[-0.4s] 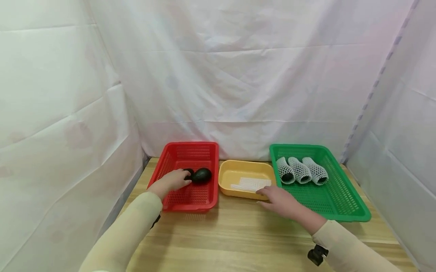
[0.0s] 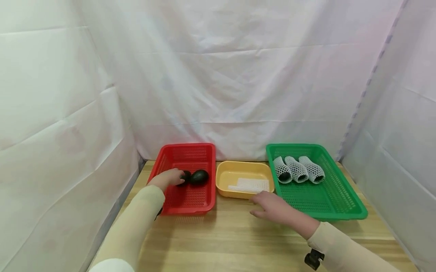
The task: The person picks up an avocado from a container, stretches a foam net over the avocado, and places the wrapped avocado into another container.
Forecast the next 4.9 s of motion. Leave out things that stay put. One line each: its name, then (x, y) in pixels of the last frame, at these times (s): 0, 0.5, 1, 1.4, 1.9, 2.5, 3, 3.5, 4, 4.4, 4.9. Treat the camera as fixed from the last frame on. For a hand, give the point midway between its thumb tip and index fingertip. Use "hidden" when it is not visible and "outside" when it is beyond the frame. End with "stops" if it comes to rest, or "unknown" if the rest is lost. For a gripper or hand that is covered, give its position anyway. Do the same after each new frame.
dark green avocado: (185, 177) (184, 176) (185, 176) (185, 177) (184, 176) (197, 178) (216, 184) (235, 193) (241, 206) (238, 205) (239, 203)
left hand: (183, 180) (184, 179) (186, 179) (186, 180) (187, 180) (198, 181) (216, 186) (234, 195) (237, 206) (234, 205) (231, 203)
right hand: (251, 210) (245, 221) (242, 225) (243, 226) (244, 225) (243, 217) (243, 206) (250, 199) (251, 203) stops

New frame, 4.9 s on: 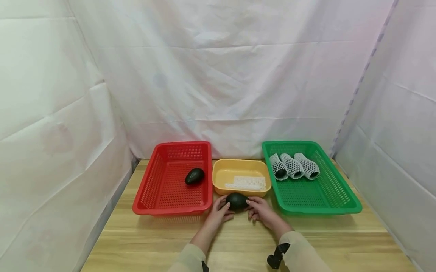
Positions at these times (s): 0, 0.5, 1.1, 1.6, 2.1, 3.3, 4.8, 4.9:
white foam net sleeve: (243, 186) (243, 186) (243, 186) (243, 186) (243, 186) (239, 185) (232, 186) (232, 187)
left hand: (228, 202) (228, 203) (228, 205) (233, 206) (237, 204) (234, 203) stops
right hand: (247, 202) (247, 204) (250, 203) (250, 203) (250, 203) (246, 188) (241, 188) (240, 189)

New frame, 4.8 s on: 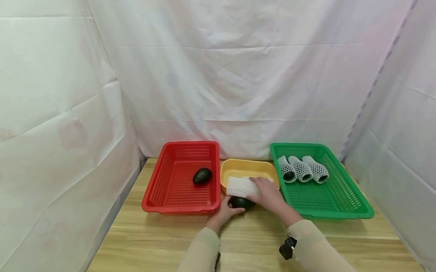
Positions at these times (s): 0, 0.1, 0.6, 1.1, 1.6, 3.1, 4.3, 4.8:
dark green avocado: (242, 202) (241, 202) (242, 201) (242, 201) (245, 201) (245, 186) (251, 187) (251, 188)
white foam net sleeve: (242, 187) (242, 187) (244, 187) (256, 189) (265, 190) (267, 186) (263, 187) (260, 187)
left hand: (241, 202) (241, 201) (241, 201) (241, 203) (245, 202) (241, 186) stops
right hand: (249, 189) (248, 190) (252, 191) (265, 191) (277, 191) (280, 189) (265, 190) (262, 190)

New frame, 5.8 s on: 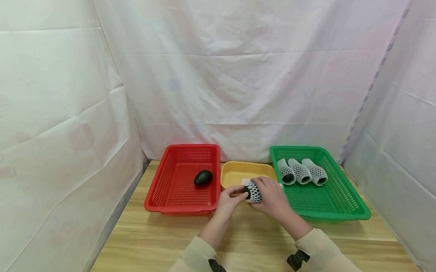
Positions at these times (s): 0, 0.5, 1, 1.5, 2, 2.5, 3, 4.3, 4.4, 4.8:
dark green avocado: (253, 192) (253, 192) (251, 189) (247, 184) (249, 181) (255, 185) (277, 178) (313, 194) (313, 195) (312, 199)
white foam net sleeve: (255, 191) (254, 191) (252, 189) (245, 179) (248, 176) (257, 186) (278, 176) (311, 191) (312, 192) (311, 197)
left hand: (247, 192) (240, 190) (249, 191) (239, 182) (238, 181) (240, 180) (261, 184) (303, 218) stops
right hand: (251, 194) (251, 193) (250, 190) (249, 190) (253, 184) (254, 185) (278, 176) (311, 186) (311, 186) (310, 189)

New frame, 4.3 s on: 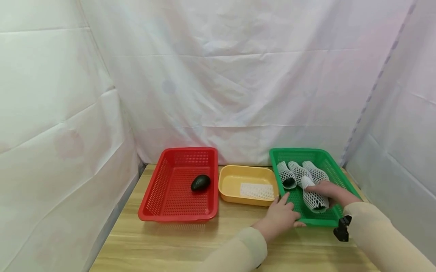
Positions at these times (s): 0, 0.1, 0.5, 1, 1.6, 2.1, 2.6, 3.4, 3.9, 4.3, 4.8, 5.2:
dark green avocado: (315, 199) (315, 200) (314, 205) (314, 205) (316, 206) (316, 206) (320, 199) (312, 193) (311, 193) (314, 209) stops
white foam net sleeve: (313, 196) (313, 197) (313, 200) (313, 201) (317, 203) (317, 204) (316, 197) (308, 192) (308, 191) (317, 212) stops
left hand: (305, 226) (305, 226) (305, 226) (305, 226) (305, 226) (306, 226) (306, 226) (306, 225) (306, 225) (305, 226) (303, 216) (286, 209)
right hand: (313, 191) (313, 191) (312, 194) (312, 195) (313, 197) (313, 198) (318, 198) (311, 194) (311, 192) (311, 188) (312, 193) (304, 195)

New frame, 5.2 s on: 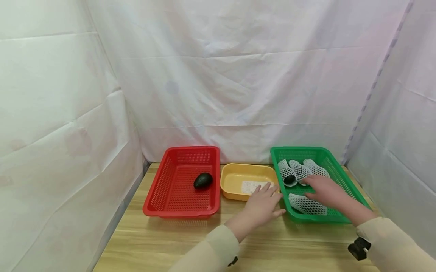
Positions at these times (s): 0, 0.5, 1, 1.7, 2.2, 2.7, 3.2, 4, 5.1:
dark green avocado: (203, 181) (203, 181) (203, 181) (203, 181) (205, 181) (204, 181) (204, 181) (203, 182) (214, 176)
left hand: (285, 204) (259, 200) (228, 197) (207, 179) (207, 174) (204, 174) (207, 176) (206, 181) (216, 175)
right hand: (304, 192) (290, 193) (281, 198) (266, 199) (259, 207) (253, 216) (252, 221) (249, 214) (243, 200)

